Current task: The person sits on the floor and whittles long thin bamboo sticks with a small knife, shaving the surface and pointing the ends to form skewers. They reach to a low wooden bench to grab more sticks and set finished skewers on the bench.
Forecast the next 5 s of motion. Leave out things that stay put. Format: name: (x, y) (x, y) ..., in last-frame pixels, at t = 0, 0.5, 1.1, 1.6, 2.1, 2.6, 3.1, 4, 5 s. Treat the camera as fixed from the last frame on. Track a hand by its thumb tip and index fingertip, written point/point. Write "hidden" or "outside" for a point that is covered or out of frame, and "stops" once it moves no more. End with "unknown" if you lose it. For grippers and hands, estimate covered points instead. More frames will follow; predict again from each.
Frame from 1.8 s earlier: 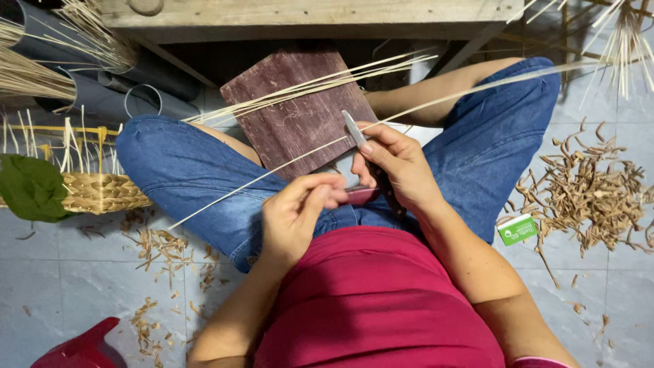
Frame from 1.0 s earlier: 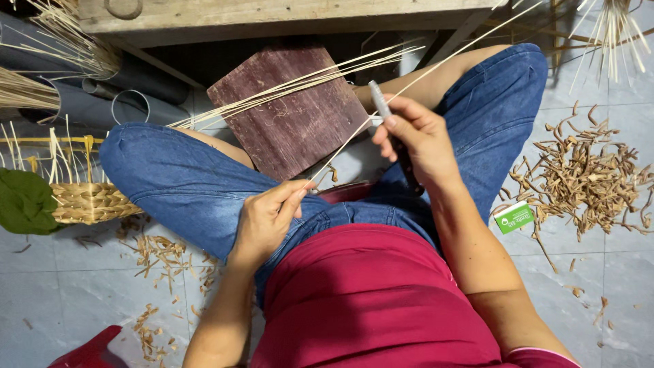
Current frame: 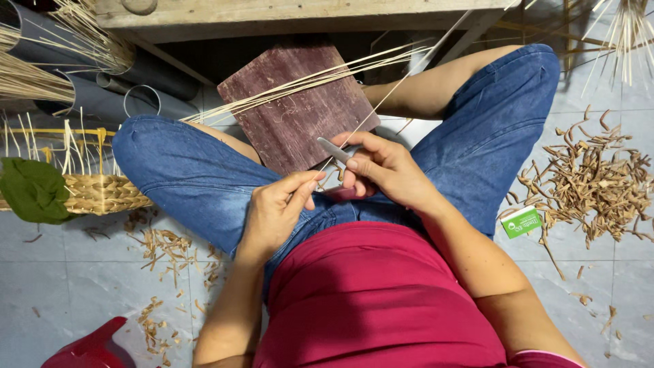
small black-handled knife: (356, 167) (359, 167) (370, 162) (407, 136) (464, 127) (380, 158) (419, 135) (386, 149) (370, 153)
long thin bamboo stick: (347, 141) (351, 140) (349, 144) (359, 139) (317, 146) (353, 141) (354, 145) (355, 143) (347, 143)
left hand: (312, 183)/(320, 171) (312, 181)/(320, 168) (307, 182)/(320, 181) (282, 197)/(295, 200) (271, 194)/(286, 196) (297, 195)/(310, 196) (292, 201)/(303, 198) (308, 189)/(321, 189) (318, 180)/(329, 180)
right hand: (350, 162)/(335, 143) (355, 162)/(337, 146) (365, 148)/(351, 138) (405, 117)/(397, 111) (467, 98)/(461, 74) (375, 142)/(360, 127) (415, 116)/(406, 95) (380, 136)/(367, 119) (368, 141)/(356, 129)

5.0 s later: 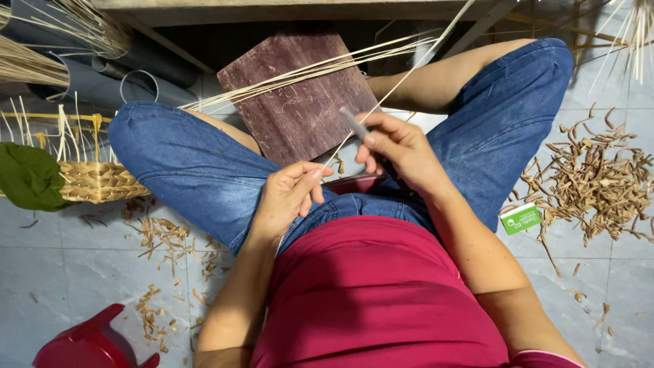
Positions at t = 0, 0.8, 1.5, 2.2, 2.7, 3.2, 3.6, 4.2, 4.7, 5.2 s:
small black-handled knife: (373, 146) (450, 115) (435, 132) (397, 168) (393, 180) (398, 169) (392, 148) (381, 154) (384, 146) (456, 113)
long thin bamboo stick: (349, 136) (304, 43) (299, 78) hidden hidden hidden hidden hidden hidden hidden
long thin bamboo stick: hidden hidden hidden hidden hidden outside (353, 50) (360, 141) (349, 146) (343, 158)
left hand: (319, 173)/(330, 173) (260, 66)/(261, 56) (281, 71)/(285, 70) outside outside outside (360, 62)/(359, 55) (298, 197)/(298, 192) (308, 187)/(316, 176) (283, 195)/(293, 194)
right hand: (371, 134)/(359, 122) (455, 88)/(448, 77) (434, 110)/(424, 103) (386, 156)/(377, 155) (383, 170)/(376, 167) (387, 162)/(380, 157) (390, 146)/(383, 138) (380, 153)/(366, 127) (387, 145)/(377, 121) (458, 109)/(455, 87)

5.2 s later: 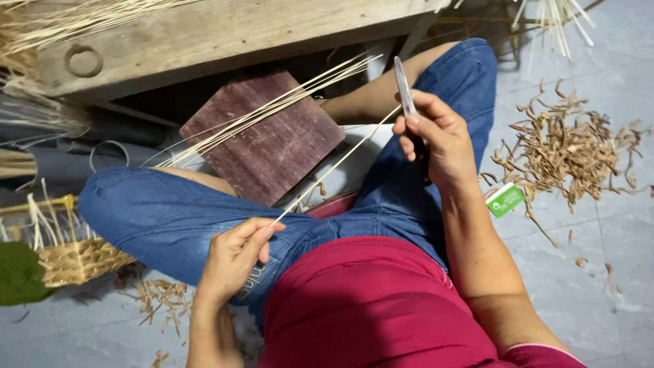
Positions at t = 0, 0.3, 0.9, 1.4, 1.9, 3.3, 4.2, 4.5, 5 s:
small black-handled knife: (412, 119) (410, 139) (322, 149) (400, 114) (323, 160) (374, 122) (349, 170) (394, 120) (369, 169)
long thin bamboo stick: (317, 183) (251, 189) (271, 192) (245, 183) (284, 183) (279, 191) (308, 176) (306, 196) (314, 170)
left hand: (267, 232)/(277, 228) (235, 223)/(248, 220) (248, 217)/(258, 212) (230, 215)/(240, 211) (269, 202)/(279, 194) (258, 211)/(267, 207) (283, 208)/(293, 204) (284, 220)/(294, 217) (288, 206)/(296, 200)
right hand: (412, 115)/(404, 95) (401, 124)/(392, 96) (325, 156)/(312, 139) (400, 111)/(390, 88) (322, 164)/(308, 148) (378, 125)/(367, 106) (338, 171)/(324, 153) (398, 128)/(387, 111) (369, 170)/(352, 143)

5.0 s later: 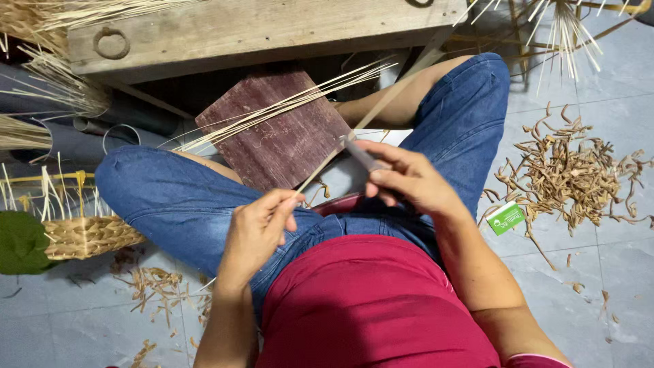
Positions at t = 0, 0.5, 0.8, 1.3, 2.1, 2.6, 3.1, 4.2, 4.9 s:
small black-handled knife: (376, 172) (378, 159) (359, 172) (371, 185) (352, 163) (388, 138) (417, 126) (445, 115) (438, 116)
long thin bamboo stick: (322, 168) (337, 156) (287, 161) (274, 135) (325, 162) (326, 170) (311, 183) (295, 196) (322, 175)
left hand: (294, 200)/(302, 196) (354, 207)/(352, 181) (303, 155)/(321, 137) (279, 130)/(286, 99) (308, 186)/(321, 194) (275, 224)/(288, 235) (245, 236)/(258, 244) (220, 251)/(233, 254) (173, 229)/(170, 206)
right hand: (376, 172)/(361, 146) (377, 154)/(364, 131) (355, 168)/(340, 147) (372, 186)/(351, 157) (350, 162)/(332, 138) (384, 128)/(372, 113) (416, 116)/(407, 95) (445, 103)/(438, 84) (439, 109)/(429, 90)

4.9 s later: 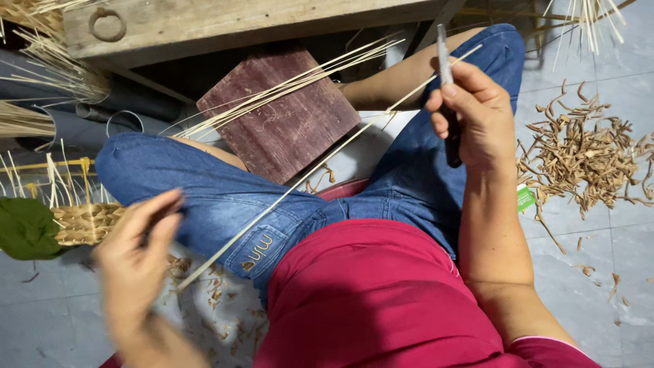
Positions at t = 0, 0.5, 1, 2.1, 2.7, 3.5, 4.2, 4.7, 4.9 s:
small black-handled knife: (448, 95) (447, 105) (474, 112) (394, 165) (504, 91) (485, 96) (413, 134) (504, 93) (413, 154)
long thin bamboo stick: (327, 158) (314, 186) (312, 185) (323, 181) (313, 178) (319, 184) (334, 170) (321, 163) (326, 148)
left hand: (177, 214)/(174, 191) (364, 150)/(372, 148) (349, 154)/(358, 149) (346, 159)/(354, 148) (343, 159)/(351, 148) (354, 164)/(362, 158) (330, 176)/(339, 166) (318, 170)/(329, 164) (320, 160)/(334, 158)
right hand: (448, 87)/(438, 66) (449, 98)/(439, 72) (473, 109)/(475, 69) (397, 164)/(384, 117) (501, 82)/(526, 35) (486, 79)/(483, 56) (411, 126)/(401, 104) (504, 76)/(505, 51) (410, 142)/(403, 99)

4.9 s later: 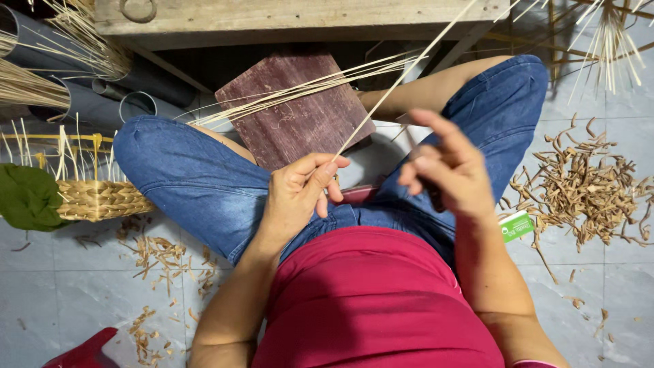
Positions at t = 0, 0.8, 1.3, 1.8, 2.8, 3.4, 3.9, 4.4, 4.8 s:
small black-handled knife: (424, 169) (472, 133) (395, 160) (407, 149) (409, 153) (495, 137) (395, 160) (504, 118) (525, 112)
long thin bamboo stick: (339, 153) (349, 158) (366, 152) (365, 150) (368, 151) (353, 148) (381, 138) (357, 160) (253, 58)
left hand: (333, 164)/(346, 163) (339, 171)/(351, 170) (347, 178)/(357, 168) (331, 180)/(341, 178) (334, 180)/(343, 175) (323, 179)/(334, 176) (324, 183)/(334, 175) (306, 184)/(315, 177) (224, 79)/(232, 67)
right hand: (422, 157)/(421, 114) (479, 113)/(500, 74) (392, 156)/(382, 130) (404, 141)/(395, 122) (406, 147)/(397, 125) (493, 122)/(494, 92) (389, 151)/(377, 136) (512, 104)/(519, 84) (532, 96)/(533, 79)

